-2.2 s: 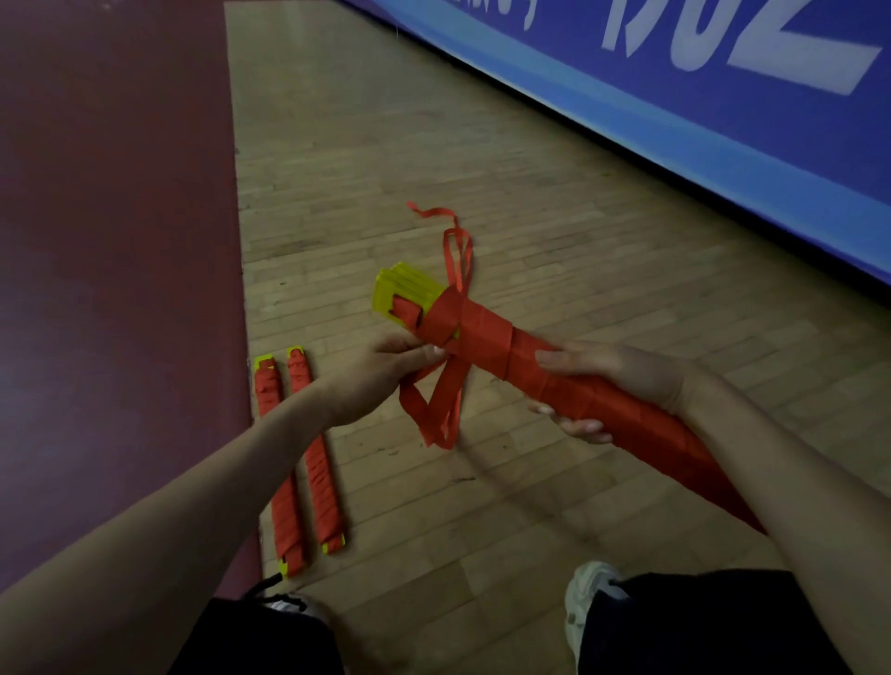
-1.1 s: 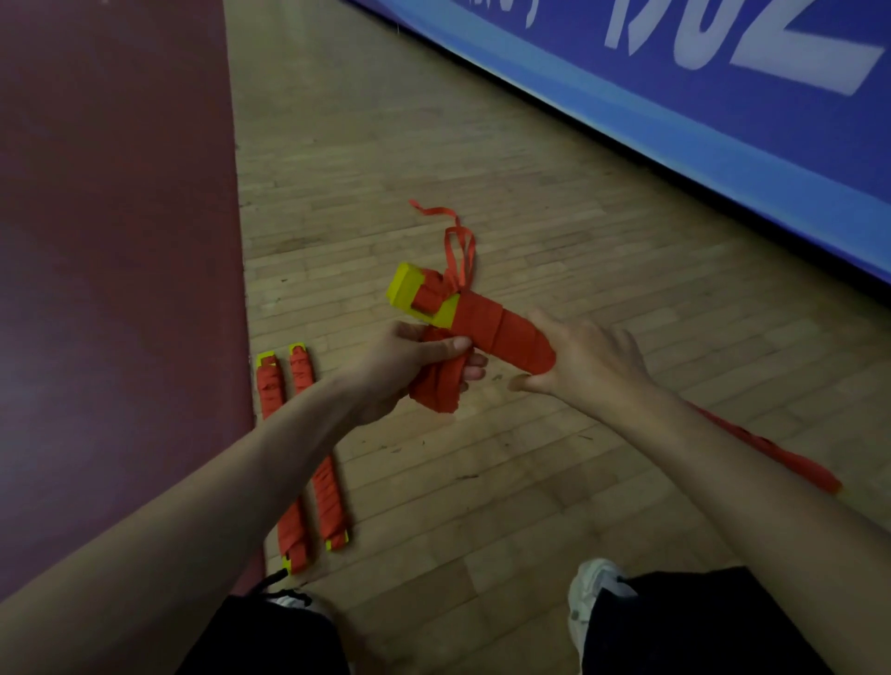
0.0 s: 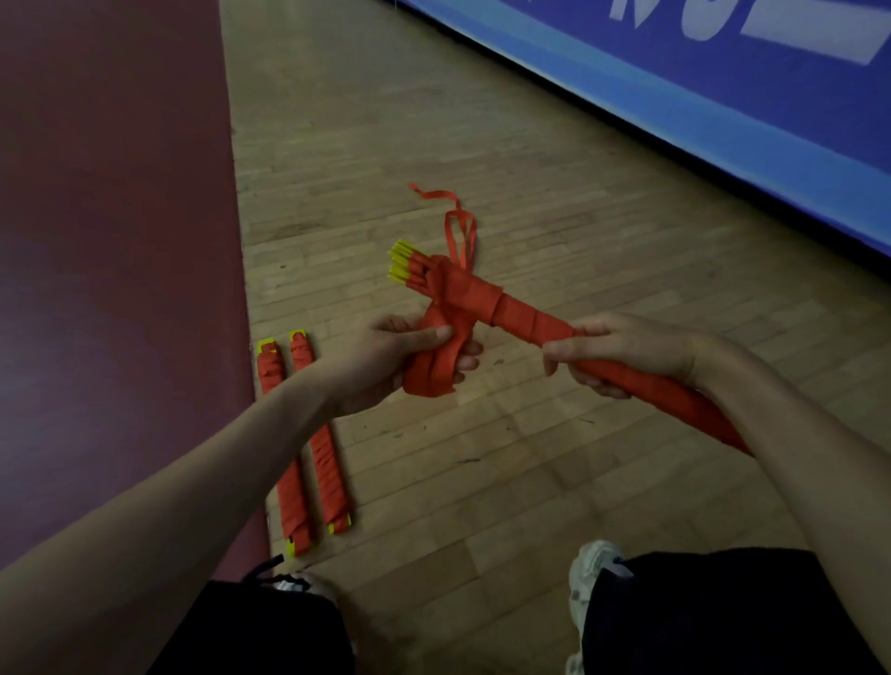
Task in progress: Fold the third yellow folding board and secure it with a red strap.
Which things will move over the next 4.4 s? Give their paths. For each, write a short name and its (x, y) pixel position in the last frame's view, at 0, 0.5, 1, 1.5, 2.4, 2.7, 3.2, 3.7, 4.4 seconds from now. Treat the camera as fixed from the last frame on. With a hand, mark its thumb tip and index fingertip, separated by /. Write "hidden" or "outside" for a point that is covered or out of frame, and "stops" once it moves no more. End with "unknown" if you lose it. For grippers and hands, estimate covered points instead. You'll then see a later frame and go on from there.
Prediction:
yellow folding board wrapped in red: (578, 351) (610, 360) (610, 379) (555, 364) (585, 358) (597, 348) (594, 351) (535, 358) (540, 342)
red strap: (437, 355) (445, 380) (435, 383) (436, 370) (433, 374) (438, 375) (431, 378) (430, 365) (428, 361)
left hand: (452, 334)/(474, 341) (462, 355)/(478, 365) (447, 300)/(472, 337) (438, 293)/(457, 313) (448, 345)/(462, 352) (454, 345)/(468, 355) (437, 292)/(467, 330) (433, 290)/(460, 328) (445, 329)/(459, 348)
right hand: (533, 357)/(543, 375) (507, 372)/(520, 335) (498, 371)/(498, 312) (509, 367)/(509, 370) (513, 353)/(526, 353) (514, 357)/(532, 338) (517, 357)/(500, 306) (503, 372)/(503, 373) (500, 347)/(523, 351)

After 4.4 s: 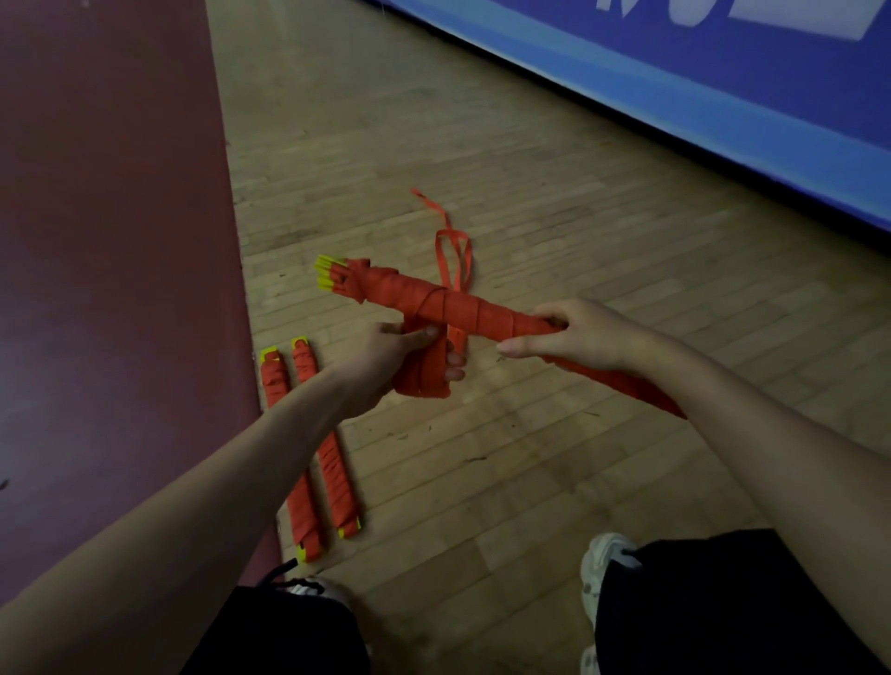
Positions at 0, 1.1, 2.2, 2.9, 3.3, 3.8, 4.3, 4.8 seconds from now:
yellow folding board wrapped in red: (536, 337) (530, 329) (535, 326) (558, 334) (558, 347) (521, 346) (533, 321) (559, 346)
red strap: (425, 362) (421, 365) (428, 361) (444, 371) (429, 378) (438, 364) (450, 361) (457, 384)
left hand: (441, 329)/(455, 347) (427, 274)/(459, 319) (441, 326)/(459, 351) (453, 344)/(469, 345) (430, 298)/(451, 327) (443, 293)/(474, 326) (473, 339)/(486, 356) (476, 351)/(490, 362)
right hand: (495, 344)/(519, 347) (485, 346)/(486, 288) (530, 325)/(536, 355) (496, 352)/(514, 315) (480, 360)/(481, 297) (508, 361)/(508, 384) (541, 335)/(543, 360) (519, 358)/(523, 343)

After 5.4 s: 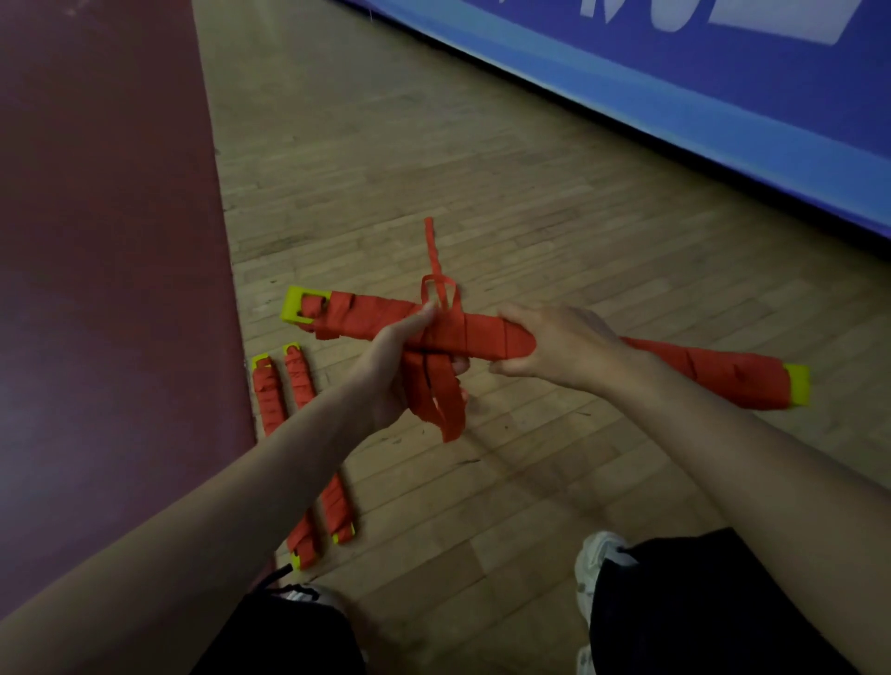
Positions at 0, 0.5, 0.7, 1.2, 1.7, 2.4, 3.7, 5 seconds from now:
yellow folding board wrapped in red: (536, 344) (498, 352) (506, 358) (520, 339) (507, 336) (503, 335) (496, 329) (485, 329)
left hand: (443, 306)/(468, 344) (423, 295)/(448, 329) (432, 294)/(459, 330) (455, 337)/(471, 353) (452, 343)/(466, 350) (408, 293)/(448, 333) (461, 347)/(473, 363) (436, 296)/(465, 322)
right hand: (485, 364)/(491, 328) (479, 373)/(495, 358) (491, 381)/(499, 402) (530, 347)/(530, 371) (484, 343)/(494, 342) (461, 362)/(472, 315) (497, 362)/(510, 356) (504, 370)/(512, 366)

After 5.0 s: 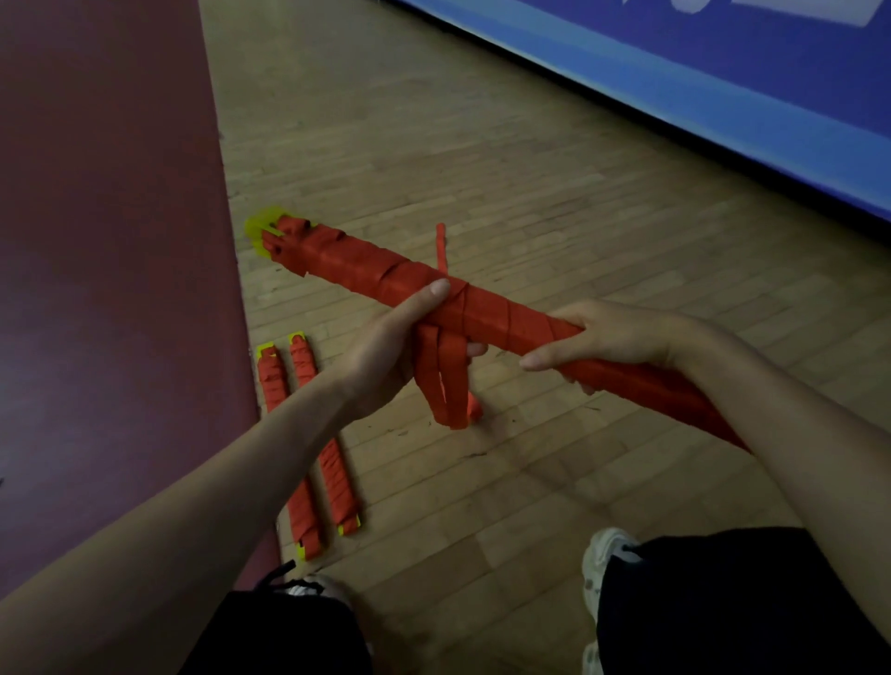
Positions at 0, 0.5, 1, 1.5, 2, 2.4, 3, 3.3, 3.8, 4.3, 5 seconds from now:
yellow folding board wrapped in red: (501, 323) (521, 313) (524, 333) (509, 345) (502, 340) (534, 339) (522, 334) (508, 331) (492, 327) (499, 330) (510, 306)
red strap: (443, 373) (460, 369) (463, 393) (445, 393) (450, 381) (461, 374) (470, 395) (468, 397) (465, 389) (470, 388) (468, 371)
left hand: (451, 288)/(479, 315) (482, 342)/(495, 360) (477, 351)/(495, 351) (449, 306)/(468, 336) (456, 309)/(475, 330) (478, 317)/(500, 342) (494, 354)/(507, 375) (485, 349)/(503, 359) (466, 296)/(498, 323) (483, 322)/(509, 335) (492, 348)/(503, 362)
right hand: (521, 367)/(529, 362) (535, 343)/(546, 345) (515, 355)/(517, 311) (499, 360)/(495, 310) (514, 378)/(518, 374) (538, 367)/(539, 371) (514, 368)/(518, 344) (507, 360)/(502, 311) (515, 334)/(487, 293) (532, 383)/(534, 384) (524, 340)/(541, 343)

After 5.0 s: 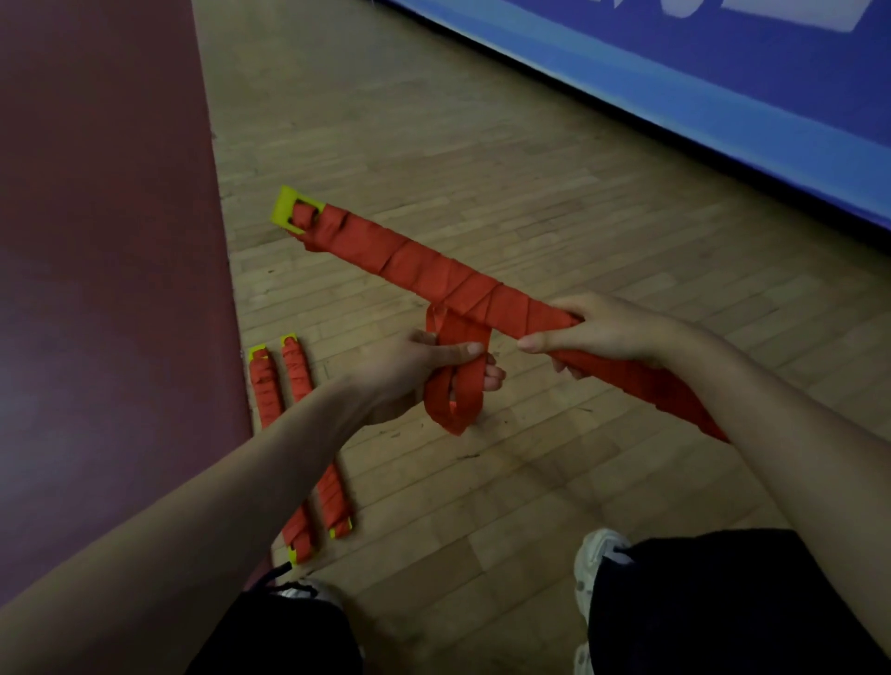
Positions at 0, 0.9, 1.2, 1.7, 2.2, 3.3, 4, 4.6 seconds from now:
yellow folding board wrapped in red: (498, 308) (461, 320) (445, 309) (481, 304) (482, 304) (431, 305) (479, 289) (443, 304)
red strap: (457, 373) (435, 385) (437, 379) (454, 371) (462, 385) (442, 386) (462, 377) (457, 390)
left hand: (481, 350)/(492, 364) (441, 299)/(465, 319) (442, 314)/(467, 329) (464, 323)/(493, 337) (480, 342)/(495, 354) (453, 313)/(472, 333) (488, 351)/(501, 361) (478, 315)/(486, 324)
right hand: (513, 342)/(530, 344) (486, 343)/(465, 282) (483, 357)/(486, 336) (528, 358)/(532, 360) (509, 347)/(528, 341) (484, 353)/(487, 336) (530, 341)/(527, 337) (491, 324)/(489, 292)

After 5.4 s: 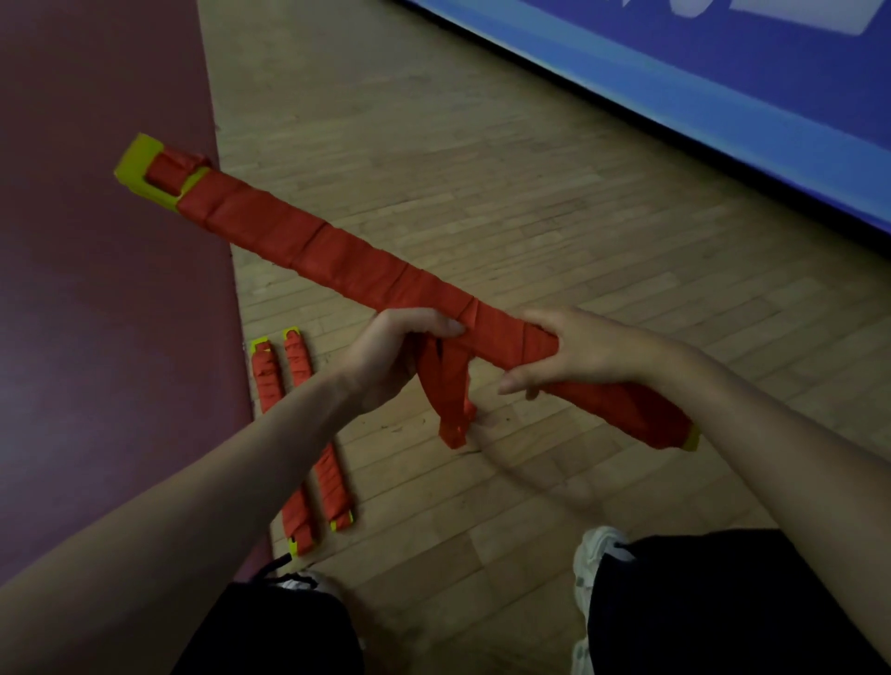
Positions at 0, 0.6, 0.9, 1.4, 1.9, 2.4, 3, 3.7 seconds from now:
yellow folding board wrapped in red: (425, 301) (473, 265) (489, 287) (442, 301) (414, 303) (442, 296) (470, 283) (420, 301)
red strap: (445, 383) (458, 354) (465, 371) (456, 382) (437, 391) (456, 386) (470, 376) (464, 382)
left hand: (459, 330)/(474, 328) (474, 326)/(492, 336) (491, 339)/(506, 353) (476, 334)/(489, 337) (452, 310)/(466, 327) (482, 327)/(497, 333) (498, 351)/(507, 357) (488, 341)/(498, 345)
right hand: (494, 390)/(487, 351) (520, 356)/(531, 343) (514, 349)/(533, 337) (507, 332)/(513, 289) (475, 364)/(482, 306) (520, 372)/(526, 372) (522, 350)/(530, 347) (523, 325)/(504, 293)

